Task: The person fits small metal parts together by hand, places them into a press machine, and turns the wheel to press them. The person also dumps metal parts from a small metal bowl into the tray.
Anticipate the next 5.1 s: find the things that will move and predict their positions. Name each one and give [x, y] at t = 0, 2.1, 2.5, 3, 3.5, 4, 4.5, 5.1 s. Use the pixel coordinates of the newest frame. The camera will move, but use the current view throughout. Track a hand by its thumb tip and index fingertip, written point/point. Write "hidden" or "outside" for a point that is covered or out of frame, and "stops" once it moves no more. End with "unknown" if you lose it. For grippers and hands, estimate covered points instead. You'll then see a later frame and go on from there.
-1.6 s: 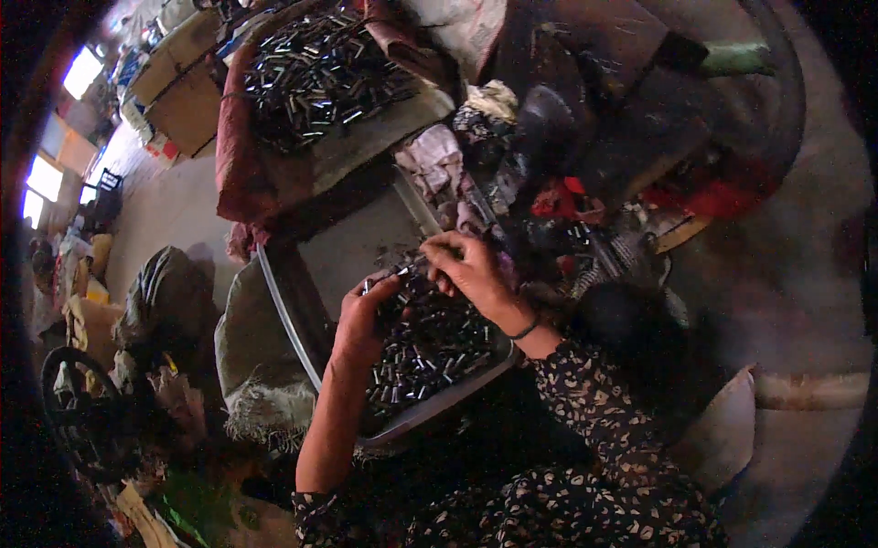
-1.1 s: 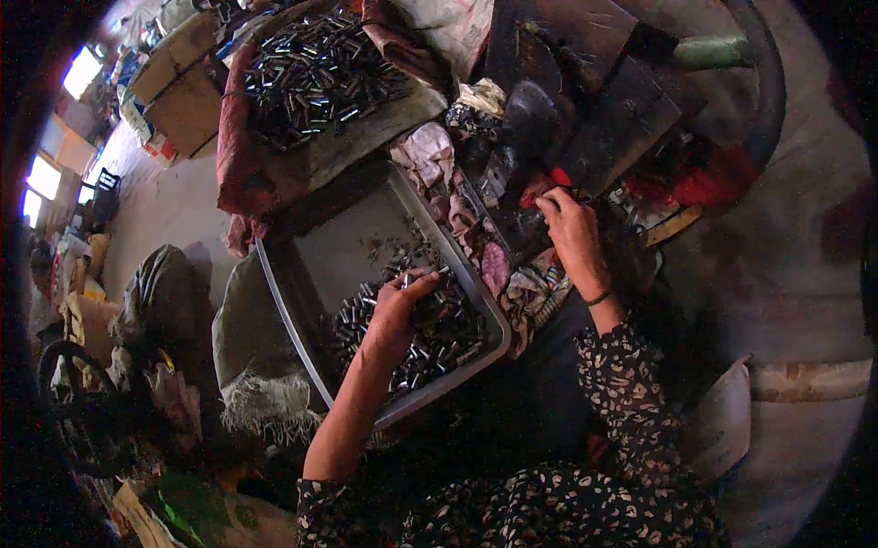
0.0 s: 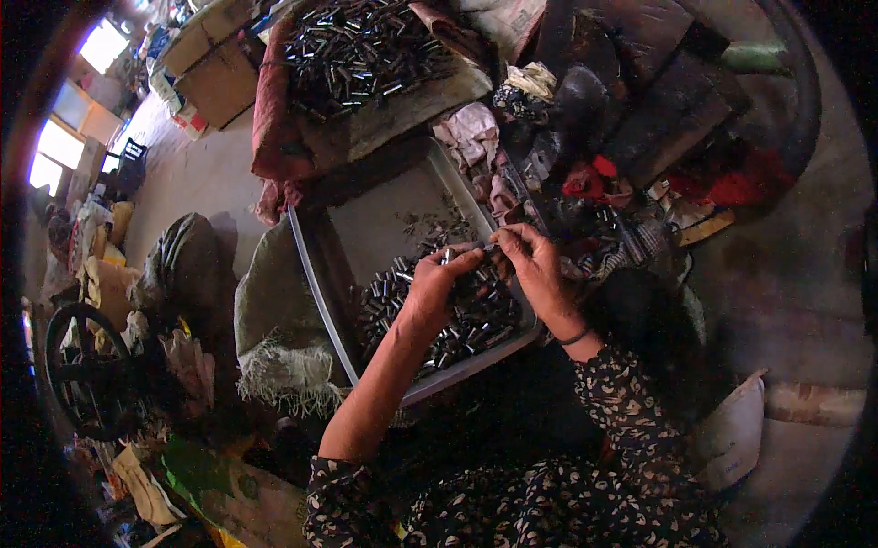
press handwheel with green spokes and red cloth wrap: [785, 93] [785, 93] [785, 93] [785, 104] [785, 102] [787, 118] [780, 71] [780, 71]
handful of small metal tubes: [450, 259] [493, 257] [506, 244] [485, 192] [490, 171] [495, 168] [438, 200] [347, 249]
small metal tube with insert: [487, 248] [519, 249] [542, 241] [513, 186] [515, 171] [524, 163] hidden hidden
left hand: [474, 249]/[479, 251] [522, 259]/[519, 254] [533, 252]/[530, 248] [508, 189]/[512, 198] [510, 168]/[509, 174] [523, 162]/[520, 165] [428, 176]/[443, 174] [334, 222]/[350, 219]
right hand: [500, 232]/[493, 237] [533, 240]/[533, 235] [718, 235]/[738, 219] [757, 146]/[782, 156] [777, 94]/[790, 96] [775, 132]/[804, 144] [602, 204]/[604, 175] [423, 270]/[411, 260]

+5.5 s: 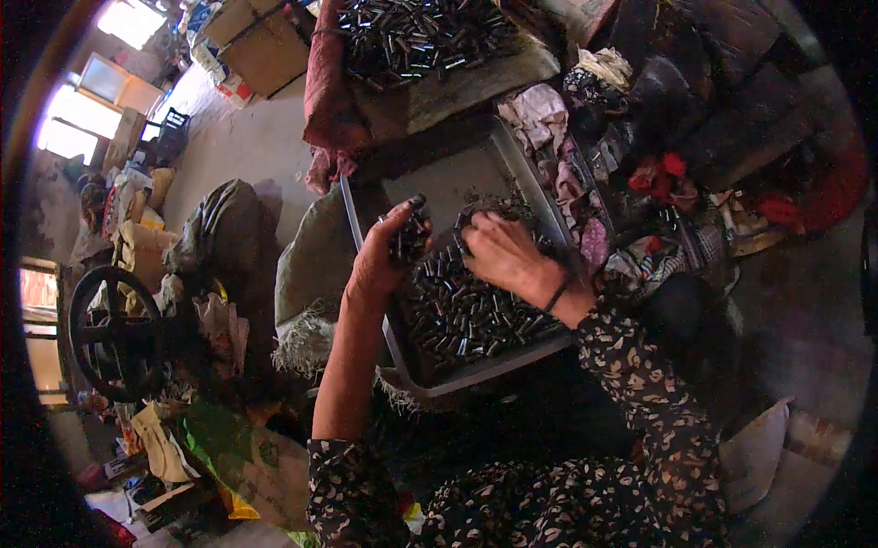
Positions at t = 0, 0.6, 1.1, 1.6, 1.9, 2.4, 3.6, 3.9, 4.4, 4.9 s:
handful of small metal tubes: [410, 236] [428, 255] [414, 254] [422, 221] [450, 225] [461, 213] [466, 236] [472, 237] [527, 250] [540, 228]
small metal tube with insert: hidden hidden hidden [508, 168] [524, 204] [516, 202] [498, 218] [506, 220] [543, 220] [574, 221]
left hand: [403, 210]/[419, 207] [419, 230]/[443, 237] [396, 235]/[418, 220] [434, 208]/[442, 207] [462, 223]/[454, 224] [480, 216]/[484, 224] [490, 227]/[490, 229] [501, 231]/[502, 233] [525, 214]/[540, 220] [570, 231]/[566, 233]
right hand: [472, 251]/[472, 242] [460, 234]/[466, 218] [438, 88]/[443, 85] [504, 174]/[501, 157] [522, 210]/[517, 191] [521, 202]/[517, 195] [508, 204]/[508, 206] [519, 206]/[514, 209] [602, 195]/[607, 193] [587, 211]/[581, 211]

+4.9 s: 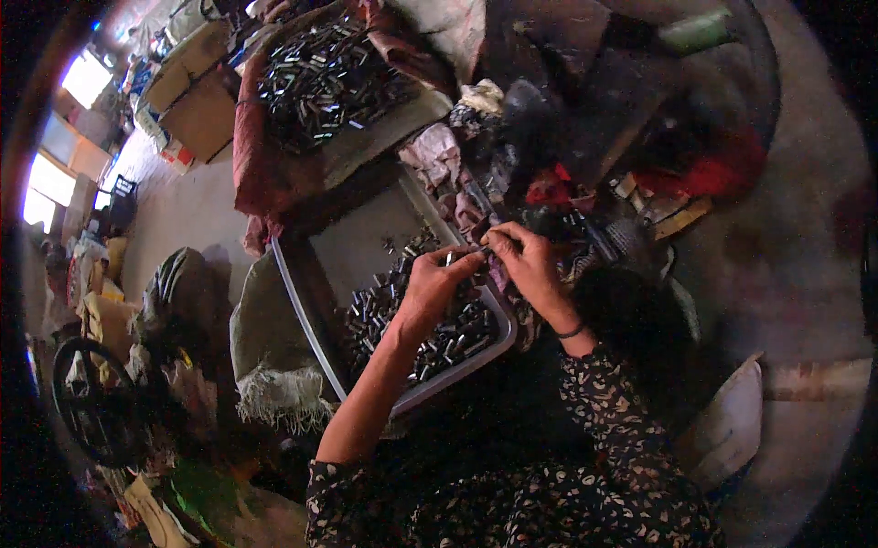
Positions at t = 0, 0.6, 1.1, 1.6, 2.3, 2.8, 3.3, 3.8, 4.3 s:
handful of small metal tubes: [450, 260] [464, 238] [449, 201] [460, 186] [445, 196] [342, 265] [373, 248] [404, 245] [350, 269]
small metal tube with insert: [481, 248] [505, 228] [472, 191] [486, 181] [470, 178] hidden hidden hidden hidden
left hand: [478, 258]/[478, 260] [485, 240]/[488, 242] [467, 191]/[474, 206] [483, 180]/[481, 188] [458, 180]/[467, 185] [321, 240]/[338, 236] [389, 250]/[389, 243] [412, 243]/[412, 232] [356, 248]/[363, 246]
right hand: [490, 236]/[487, 236] [748, 173]/[779, 169] [727, 109]/[754, 116] [739, 49]/[753, 51] [764, 135]/[793, 128] [419, 260]/[411, 248] [425, 218]/[421, 212] [439, 225]/[438, 216] [377, 154]/[380, 150]

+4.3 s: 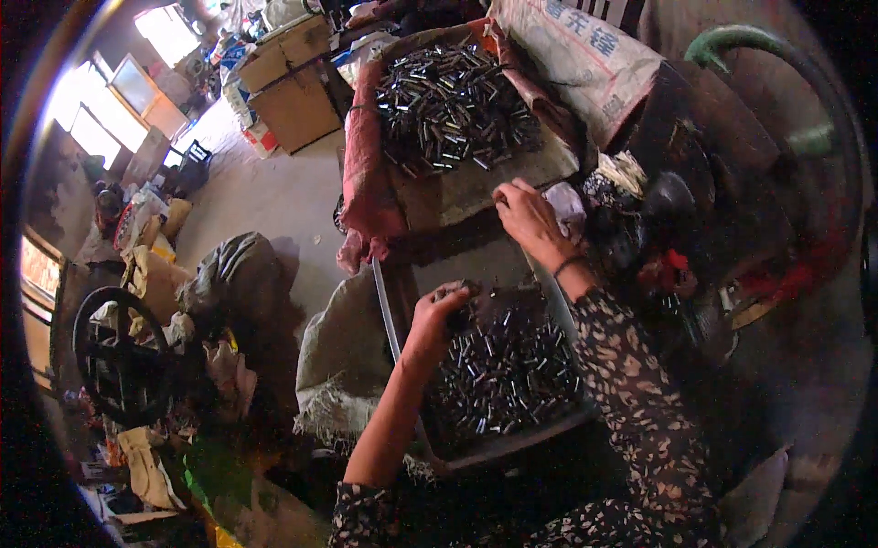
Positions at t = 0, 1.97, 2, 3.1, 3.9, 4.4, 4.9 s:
handful of small metal tubes: [454, 310] [484, 297] [486, 297] [485, 304] [484, 307] [482, 310] [487, 315]
left hand: [466, 291]/[471, 289] [513, 298]/[512, 296] [512, 298]/[511, 296] [511, 304]/[511, 297] [506, 305]/[508, 301] [505, 304]/[509, 304] [510, 309]/[512, 312]
right hand: [500, 201]/[502, 197] [548, 288]/[543, 280] [547, 288]/[542, 281] [547, 288]/[541, 284] [540, 303]/[537, 288] [538, 295]/[540, 293] [540, 296]/[530, 298]

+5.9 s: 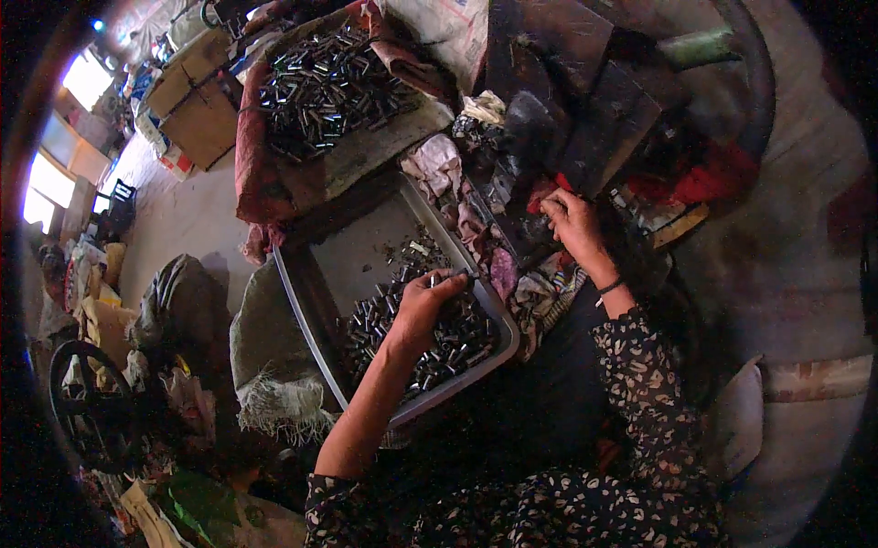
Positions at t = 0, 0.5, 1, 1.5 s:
right hand: [542, 203]/[542, 206] [487, 251]/[480, 256] [476, 261]/[471, 270] [481, 266]/[476, 271]

